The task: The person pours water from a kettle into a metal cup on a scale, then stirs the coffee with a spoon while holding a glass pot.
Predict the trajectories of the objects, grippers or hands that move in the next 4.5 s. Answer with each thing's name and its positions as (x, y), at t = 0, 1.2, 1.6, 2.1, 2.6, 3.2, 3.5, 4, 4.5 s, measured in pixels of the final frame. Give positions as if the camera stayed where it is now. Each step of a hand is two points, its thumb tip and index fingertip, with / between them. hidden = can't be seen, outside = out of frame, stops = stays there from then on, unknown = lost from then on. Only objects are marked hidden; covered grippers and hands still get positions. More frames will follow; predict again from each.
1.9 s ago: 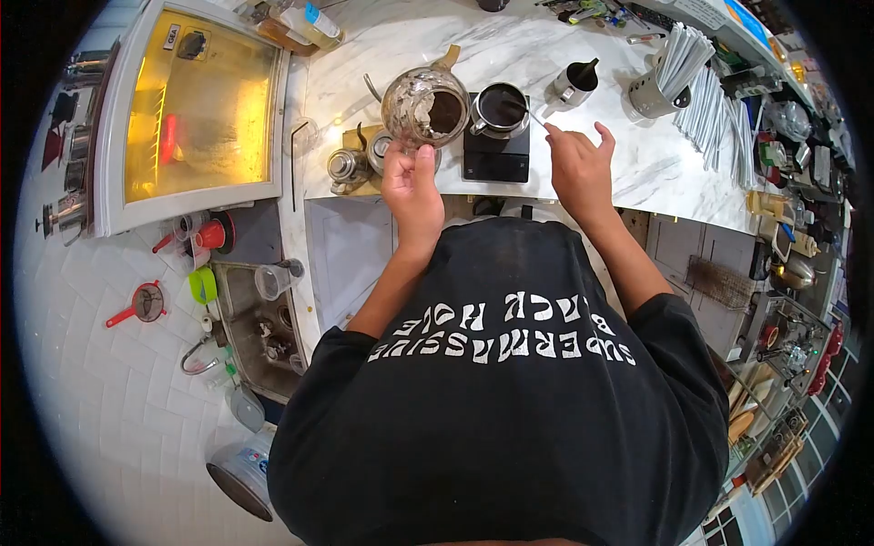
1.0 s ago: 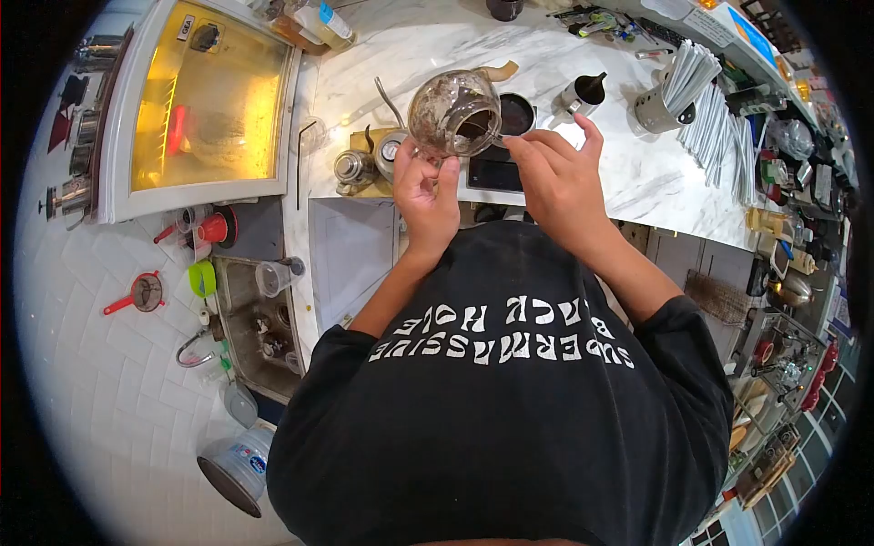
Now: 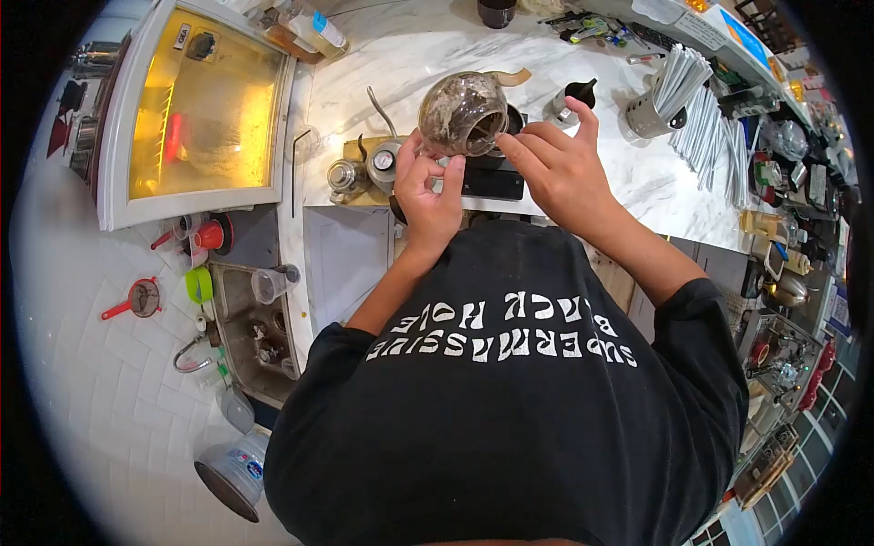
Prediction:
round glass pot with coffee grounds: (463, 115) (474, 90) (476, 84) (473, 99) (445, 97) (433, 99) (436, 104) (458, 105) (462, 103)
thin metal spoon: (488, 134) (515, 106) (523, 100) (513, 128) (512, 101) (533, 119) (548, 111) (500, 119) (502, 119)
left hand: (458, 161)/(447, 177) (475, 136)/(461, 157) (479, 133)/(467, 153) (477, 145)/(466, 164) (455, 138)/(451, 159) (440, 141)/(444, 160) (441, 143)/(445, 164) (466, 150)/(458, 168) (468, 150)/(459, 165)
right hand: (522, 159)/(503, 138) (553, 134)/(535, 113) (559, 124)/(543, 107) (535, 127)/(517, 130) (544, 100)/(524, 103) (564, 139)/(550, 119) (574, 132)/(563, 114) (536, 137)/(522, 119) (539, 139)/(523, 124)

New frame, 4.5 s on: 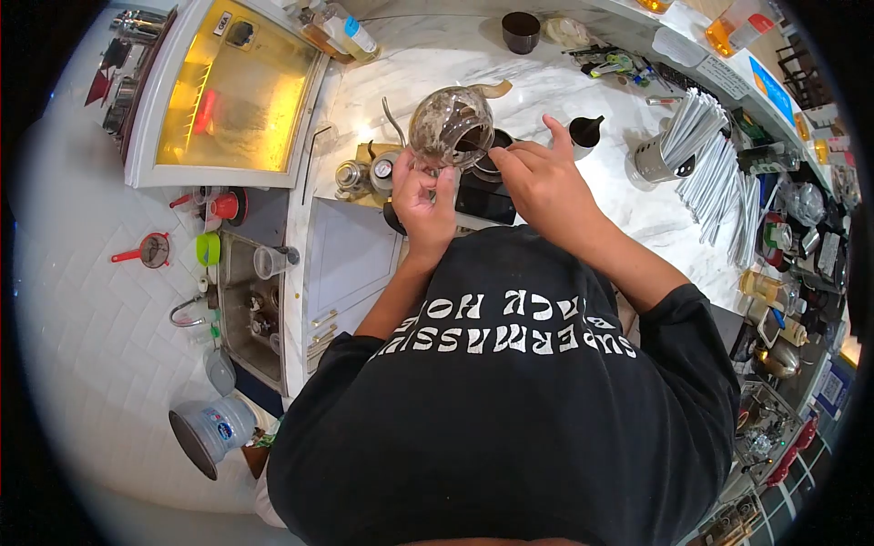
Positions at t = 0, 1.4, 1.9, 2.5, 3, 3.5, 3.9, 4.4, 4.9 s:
round glass pot with coffee grounds: (451, 128) (422, 132) (426, 131) (443, 133) (447, 129) (448, 130) (447, 131) (439, 141) (417, 142)
thin metal spoon: (478, 149) (518, 157) (521, 162) (470, 158) (471, 153) (471, 159) (472, 160) (455, 165) (424, 166)
left hand: (449, 172)/(440, 185) (424, 170)/(422, 188) (422, 169)/(423, 188) (439, 180)/(434, 194) (443, 173)/(436, 187) (444, 175)/(433, 187) (442, 176)/(431, 189) (433, 187)/(423, 202) (411, 186)/(402, 201)
right hand: (512, 171)/(497, 155) (541, 178)/(535, 166) (543, 183)/(540, 170) (495, 176)/(491, 163) (493, 171)/(491, 160) (499, 178)/(484, 166) (500, 178)/(484, 167) (490, 187)/(472, 179) (456, 186)/(437, 178)

